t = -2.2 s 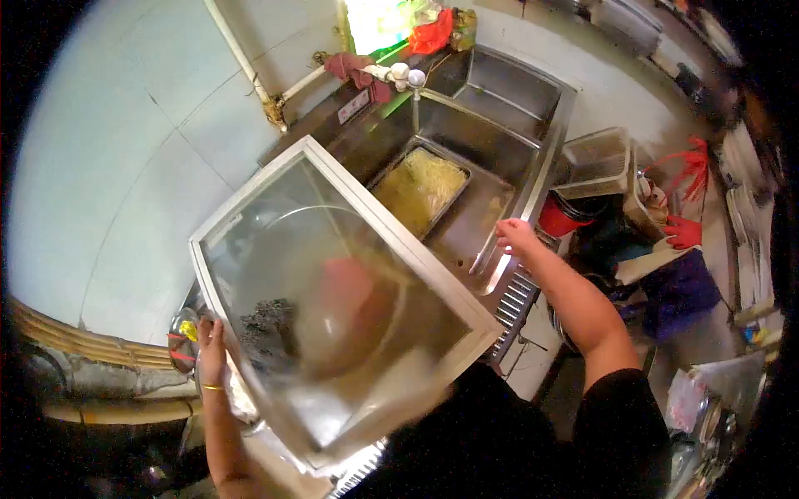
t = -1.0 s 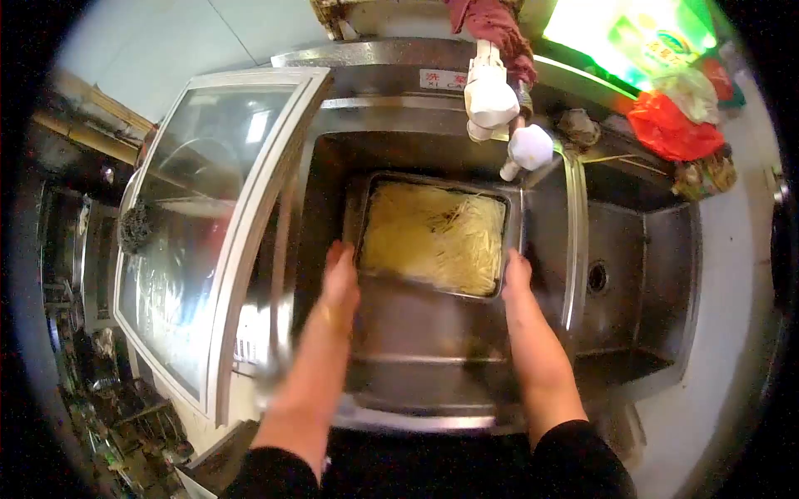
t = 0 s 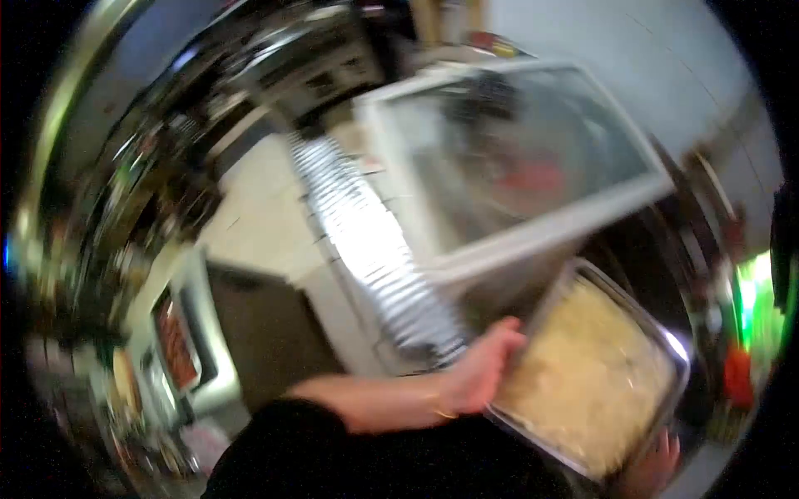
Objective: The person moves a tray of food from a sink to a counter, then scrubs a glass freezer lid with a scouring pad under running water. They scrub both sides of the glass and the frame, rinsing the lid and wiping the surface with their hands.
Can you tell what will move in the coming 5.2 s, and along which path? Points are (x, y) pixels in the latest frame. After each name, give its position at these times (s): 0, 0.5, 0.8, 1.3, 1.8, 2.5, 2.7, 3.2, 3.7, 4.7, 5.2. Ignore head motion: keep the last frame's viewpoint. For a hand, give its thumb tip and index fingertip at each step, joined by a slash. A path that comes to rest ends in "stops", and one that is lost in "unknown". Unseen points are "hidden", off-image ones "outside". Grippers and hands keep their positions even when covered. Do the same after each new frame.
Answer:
metal tray of shredded potato: (591, 374) (363, 364) (215, 321) (203, 316) (194, 320) (164, 332) (167, 340) (171, 351) (164, 354) (105, 391) hidden

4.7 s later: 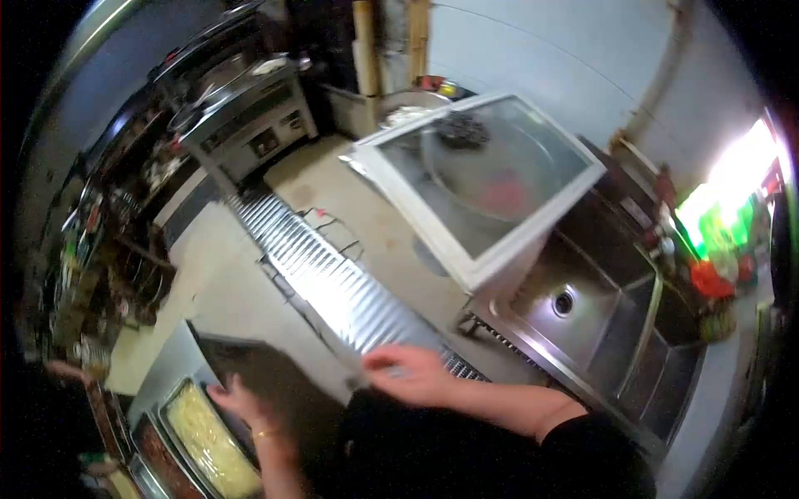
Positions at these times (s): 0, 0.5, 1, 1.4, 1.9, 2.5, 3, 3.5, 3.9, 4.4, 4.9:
white-framed glass freezer lid: (481, 175) (481, 175) (483, 183) (483, 183) (481, 183) (497, 185) (544, 277) (589, 329) (601, 324) (609, 316) (610, 312)
left hand: (251, 359)/(227, 360) (403, 189)/(385, 178) (437, 180)/(412, 177) (445, 183)/(412, 170) (429, 175)/(415, 177) (402, 127)/(400, 134) (477, 196)/(472, 192) (578, 252)/(569, 251) (588, 243)/(581, 241) (605, 236)/(595, 227) (564, 257)/(567, 255)
right hand: (395, 348)/(388, 333) (572, 234)/(580, 220) (586, 157)/(599, 153) (585, 150)/(593, 154) (582, 148)/(590, 157) (613, 202)/(610, 221) (642, 331)/(634, 342) (662, 390)/(652, 402) (661, 385)/(652, 398) (666, 377)/(661, 388) (649, 395)/(651, 389)

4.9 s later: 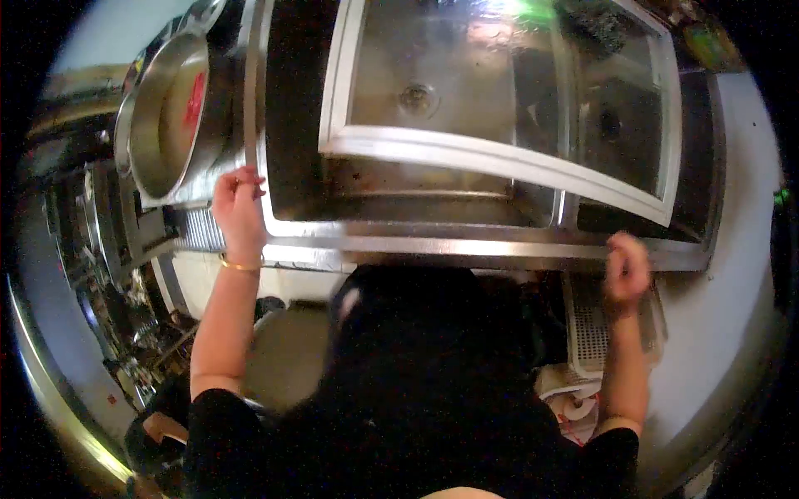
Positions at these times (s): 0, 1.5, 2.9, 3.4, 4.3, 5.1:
white-framed glass freezer lid: (506, 81) (506, 81) (506, 81) (506, 81) (506, 81) (517, 59)
steel wool scouring pad: (597, 22) (597, 22) outside hidden hidden (325, 45)
left hand: (252, 180)/(252, 174) (322, 223)/(329, 217) unknown

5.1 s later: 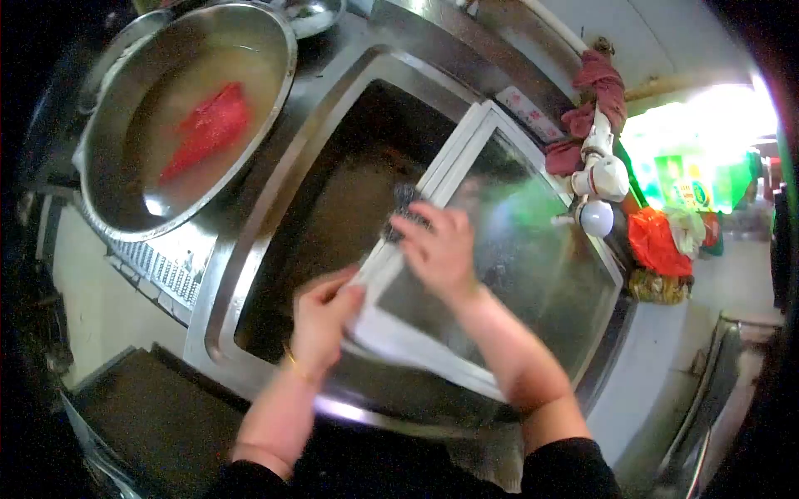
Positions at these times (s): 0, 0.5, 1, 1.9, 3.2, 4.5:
white-framed glass freezer lid: (499, 268) (508, 278) (508, 276) (516, 269) (500, 270) (496, 271)
steel wool scouring pad: (407, 212) (476, 142) (487, 122) (394, 250) (405, 329) (521, 148)
left hand: (360, 294)/(355, 274) (367, 310)/(352, 274) (366, 310)/(349, 275) (328, 282)/(347, 271) (310, 277)/(341, 273) (373, 328)/(370, 294)
right hand: (441, 186)/(432, 171) (466, 153)/(462, 141) (480, 128)/(478, 120) (401, 274)/(395, 248) (404, 354)/(382, 346) (504, 160)/(509, 137)

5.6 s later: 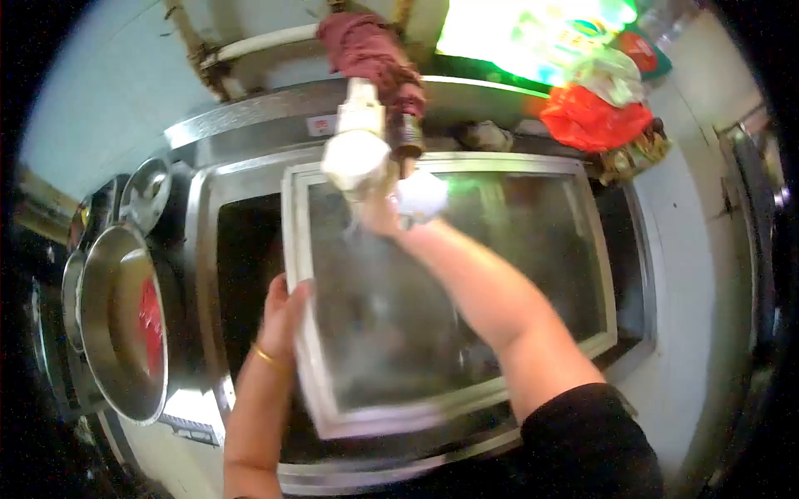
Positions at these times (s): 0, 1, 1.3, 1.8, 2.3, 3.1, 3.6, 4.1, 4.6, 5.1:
white-framed glass freezer lid: (449, 287) (468, 285) (465, 283) (468, 286) (448, 280) (502, 272) stops
steel wool scouring pad: (360, 222) (444, 190) (469, 181) (601, 253) (596, 241) (588, 231) (581, 206) (585, 226) (597, 271) (598, 282)
left hand: (305, 285)/(301, 272) (301, 282)/(302, 272) (292, 281)/(293, 280) (282, 279)/(272, 262) (267, 272)/(262, 261) (559, 196)/(554, 164) (559, 182)/(554, 152) (555, 177)/(550, 149) (549, 170)/(547, 147) (560, 194)/(560, 171)
right hand: (359, 179)/(357, 161) (511, 173)/(511, 162) (471, 194)/(468, 185) (598, 263)/(597, 241) (597, 255)/(594, 235) (582, 247)/(585, 220) (582, 210)/(577, 191) (591, 245)/(584, 225) (600, 289)/(593, 273) (599, 292)/(593, 276)

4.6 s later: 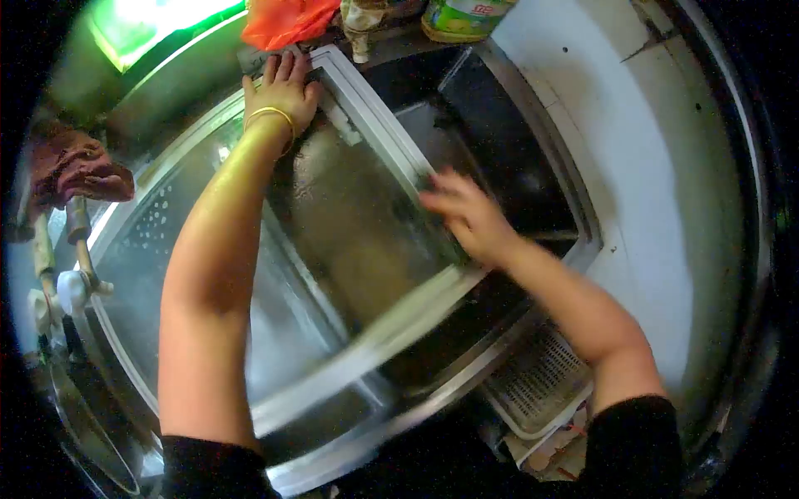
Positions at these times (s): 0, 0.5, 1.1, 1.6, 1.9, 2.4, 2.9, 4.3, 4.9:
white-framed glass freezer lid: (281, 243) (277, 250) (278, 261) (279, 270) (274, 260) (254, 281) (207, 333) (179, 319) (218, 324)
steel wool scouring pad: (431, 193) (437, 210) (470, 271) (475, 276) (428, 315) (454, 318) (196, 459) (101, 236) (378, 188)
left hand: (311, 85)/(304, 57) (328, 110)/(323, 78) unknown
right hand: (449, 216)/(422, 200) (447, 222)/(422, 204) (483, 288)/(463, 272) (475, 299)/(466, 286) (434, 335)/(424, 324) (458, 325)/(452, 304) (216, 462)/(211, 460) (107, 248)/(100, 228) (346, 186)/(348, 142)

